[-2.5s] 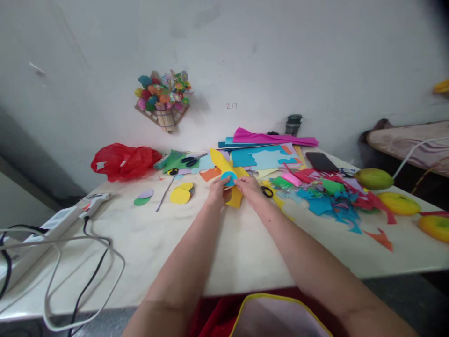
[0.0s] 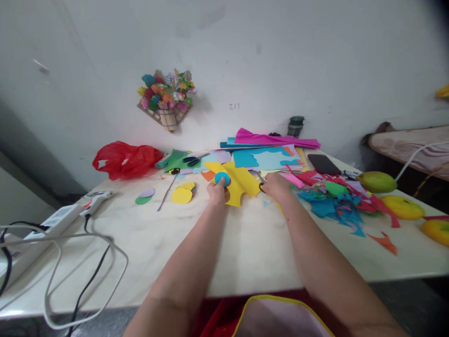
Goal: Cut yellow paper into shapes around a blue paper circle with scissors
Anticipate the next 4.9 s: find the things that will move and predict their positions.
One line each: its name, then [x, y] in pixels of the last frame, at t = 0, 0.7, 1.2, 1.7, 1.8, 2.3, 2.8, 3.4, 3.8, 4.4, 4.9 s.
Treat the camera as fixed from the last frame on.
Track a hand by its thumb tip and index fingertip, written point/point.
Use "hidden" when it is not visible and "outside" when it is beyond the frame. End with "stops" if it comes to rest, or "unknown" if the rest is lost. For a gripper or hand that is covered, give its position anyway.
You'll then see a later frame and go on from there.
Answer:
black-handled scissors: [262, 183] [248, 183] [248, 186] [244, 188] [243, 188] [239, 186] [239, 186] [238, 185] [238, 185] [240, 181] [243, 181]
right hand: [265, 185]/[264, 182] [242, 183]/[249, 188] [244, 187]/[252, 194] [233, 186]/[245, 192] [232, 186]/[244, 192] [228, 185]/[239, 190] [228, 185]/[239, 190] [229, 186]/[239, 190] [230, 186]/[238, 189] [233, 184]/[239, 188] [234, 189]/[242, 188]

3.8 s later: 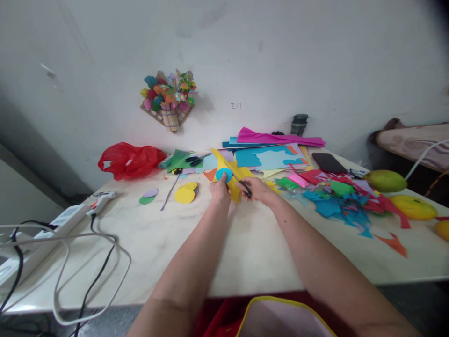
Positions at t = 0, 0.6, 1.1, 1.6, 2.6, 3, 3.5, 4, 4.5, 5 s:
yellow paper sheet: [234, 173] [235, 175] [237, 178] [236, 180] [234, 183] [233, 184] [234, 183] stops
black-handled scissors: [241, 184] [242, 181] [245, 181] [248, 182] [254, 184] [254, 185] [248, 183] [240, 180] stops
right hand: [232, 186]/[241, 189] [235, 183]/[241, 188] [237, 188]/[245, 188] [237, 189]/[247, 189] [253, 189]/[254, 193] [252, 189]/[254, 195] [243, 187]/[248, 191] [233, 180]/[241, 187] stops

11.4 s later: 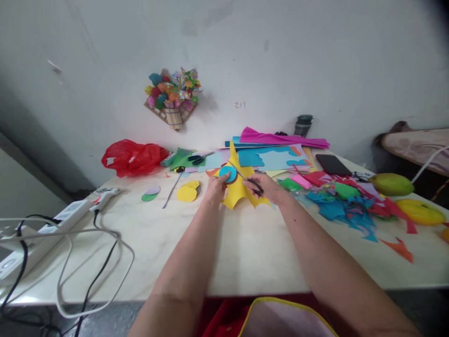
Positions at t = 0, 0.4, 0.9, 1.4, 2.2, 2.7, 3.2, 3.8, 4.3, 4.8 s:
yellow paper sheet: [239, 185] [238, 185] [238, 186] [239, 188] [240, 190] [244, 190] stops
left hand: [233, 171]/[227, 172] [232, 172]/[226, 172] [230, 173]/[226, 171] [230, 175]/[227, 172] [230, 177]/[227, 173] [232, 178]/[230, 177] [231, 179]/[228, 177] [233, 181]/[230, 178] [232, 181]/[228, 179] [232, 183]/[230, 182]
right hand: [237, 185]/[247, 187] [237, 185]/[247, 187] [239, 186]/[248, 187] [241, 184]/[248, 188] [245, 184]/[250, 188] [242, 187]/[251, 189] [245, 186]/[249, 188] stops

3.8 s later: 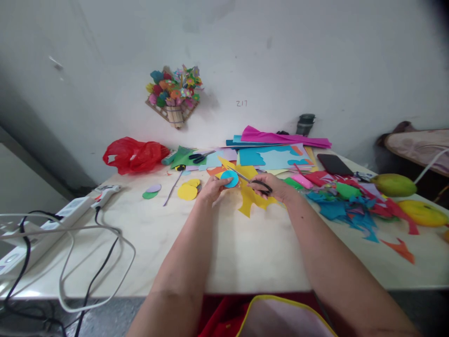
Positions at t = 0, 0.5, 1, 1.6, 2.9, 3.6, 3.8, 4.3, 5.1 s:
blue paper circle: [229, 179] [228, 179] [228, 181] [229, 183] [229, 186] [229, 186] [229, 186] [223, 177] [238, 184]
yellow paper sheet: [246, 190] [246, 190] [245, 192] [245, 193] [245, 195] [245, 196] [246, 194] [251, 199] [251, 199]
black-handled scissors: [250, 183] [251, 183] [251, 184] [250, 184] [250, 185] [250, 186] [250, 185] [252, 188] [255, 194]
left hand: [234, 180]/[231, 176] [232, 180]/[229, 177] [232, 182]/[230, 181] [233, 184]/[232, 182] [232, 187]/[230, 188] [233, 188]/[231, 189] [233, 187]/[231, 189] [228, 176]/[225, 177] [244, 186]/[238, 191]

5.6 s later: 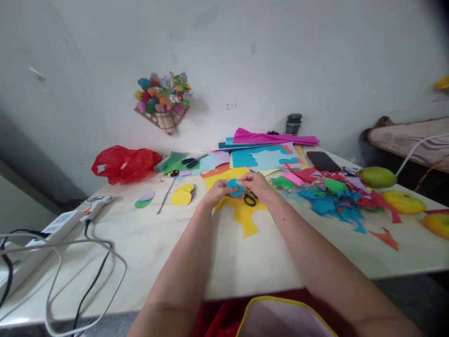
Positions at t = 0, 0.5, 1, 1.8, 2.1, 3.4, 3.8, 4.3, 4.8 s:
blue paper circle: [235, 187] [234, 181] [228, 180] [226, 181] stops
black-handled scissors: [247, 197] [247, 197] [247, 197] [248, 181] [246, 181] [241, 186] stops
left hand: [242, 190]/[237, 192] [239, 179]/[236, 181] [233, 177]/[231, 179] [230, 179]/[229, 180] [229, 180]/[229, 180] [229, 182]/[226, 180] stops
right hand: [235, 182]/[239, 183] [235, 175]/[242, 178] [247, 184]/[247, 185] [250, 188]/[248, 186] [243, 184]/[243, 182] [236, 191]/[244, 193] stops

